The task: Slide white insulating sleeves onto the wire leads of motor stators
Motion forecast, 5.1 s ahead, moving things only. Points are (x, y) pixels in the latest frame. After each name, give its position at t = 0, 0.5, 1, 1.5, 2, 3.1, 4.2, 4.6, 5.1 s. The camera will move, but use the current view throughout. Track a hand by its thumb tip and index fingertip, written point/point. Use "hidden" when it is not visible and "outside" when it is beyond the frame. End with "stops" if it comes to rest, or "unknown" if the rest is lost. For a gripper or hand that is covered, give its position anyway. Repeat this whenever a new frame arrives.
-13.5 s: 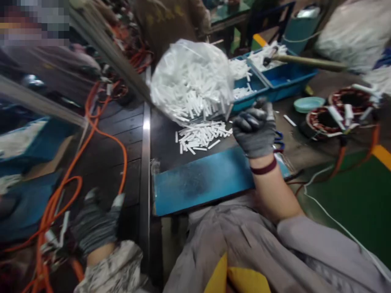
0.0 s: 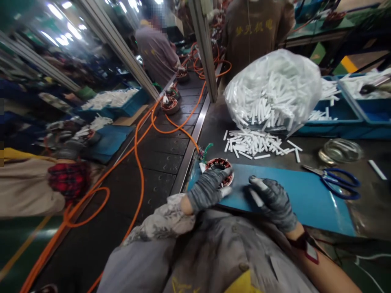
copper-wound stator with orange cable: (219, 173) (222, 172) (224, 178) (225, 178) (229, 180) (224, 178) (228, 181) stops
left hand: (225, 183)/(225, 170) (205, 161)/(209, 153) (213, 174)/(213, 164) (210, 174)/(212, 166) (237, 176)/(236, 169) (226, 177)/(222, 175) (235, 183)/(238, 174) (229, 177)/(236, 163) (232, 178)/(237, 168)
right hand: (255, 190)/(251, 179) (221, 191)/(215, 182) (244, 177)/(238, 166) (240, 175)/(244, 181) (243, 169)/(249, 189) (227, 178)/(223, 175) (240, 186)/(233, 178) (233, 177)/(226, 176) (232, 179)/(227, 172)

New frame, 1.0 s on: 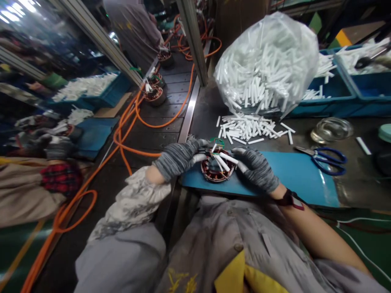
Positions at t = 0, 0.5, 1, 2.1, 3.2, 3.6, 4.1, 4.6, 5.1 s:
left hand: (206, 162)/(206, 152) (203, 163)/(205, 155) (231, 162)/(230, 155) (220, 164)/(216, 163) (229, 170)/(231, 160) (223, 164)/(230, 150) (226, 165)/(230, 155) (221, 177)/(225, 146) (220, 176)/(223, 157)
right hand: (238, 162)/(231, 153) (233, 161)/(238, 167) (236, 155)/(243, 173) (221, 165)/(217, 162) (235, 172)/(227, 165) (227, 163)/(220, 163) (226, 166)/(221, 160) (238, 183)/(237, 171) (221, 171)/(233, 174)

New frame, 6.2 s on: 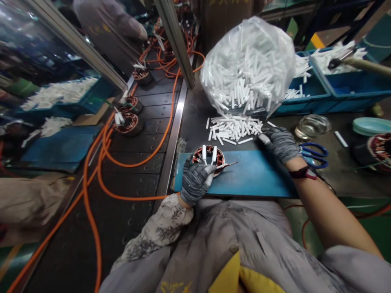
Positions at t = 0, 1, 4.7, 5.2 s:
copper-wound stator with orange cable: (208, 161) (206, 160) (63, 263) (63, 263)
copper-wound stator with orange cable: (128, 124) (128, 124) hidden (141, 137)
white insulating sleeve: (260, 133) (230, 166) hidden hidden
right hand: (259, 135)/(259, 134) (234, 169)/(227, 168) (248, 179)/(240, 177) (248, 179)/(239, 176)

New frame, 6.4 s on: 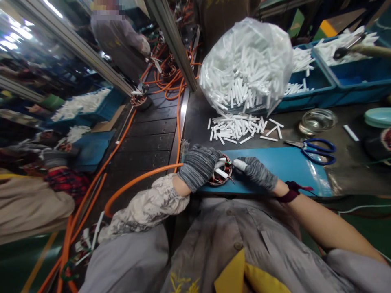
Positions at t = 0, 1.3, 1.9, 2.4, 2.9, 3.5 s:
left hand: (224, 160)/(218, 156) (219, 165)/(219, 164) (220, 169)/(216, 168) (230, 172)/(231, 151) (226, 173)/(232, 163) (219, 167)/(230, 156)
right hand: (230, 160)/(239, 173) (227, 171)/(220, 167) (222, 169)/(222, 173) (247, 171)/(244, 160) (234, 176)/(225, 171) (226, 171)/(220, 168)

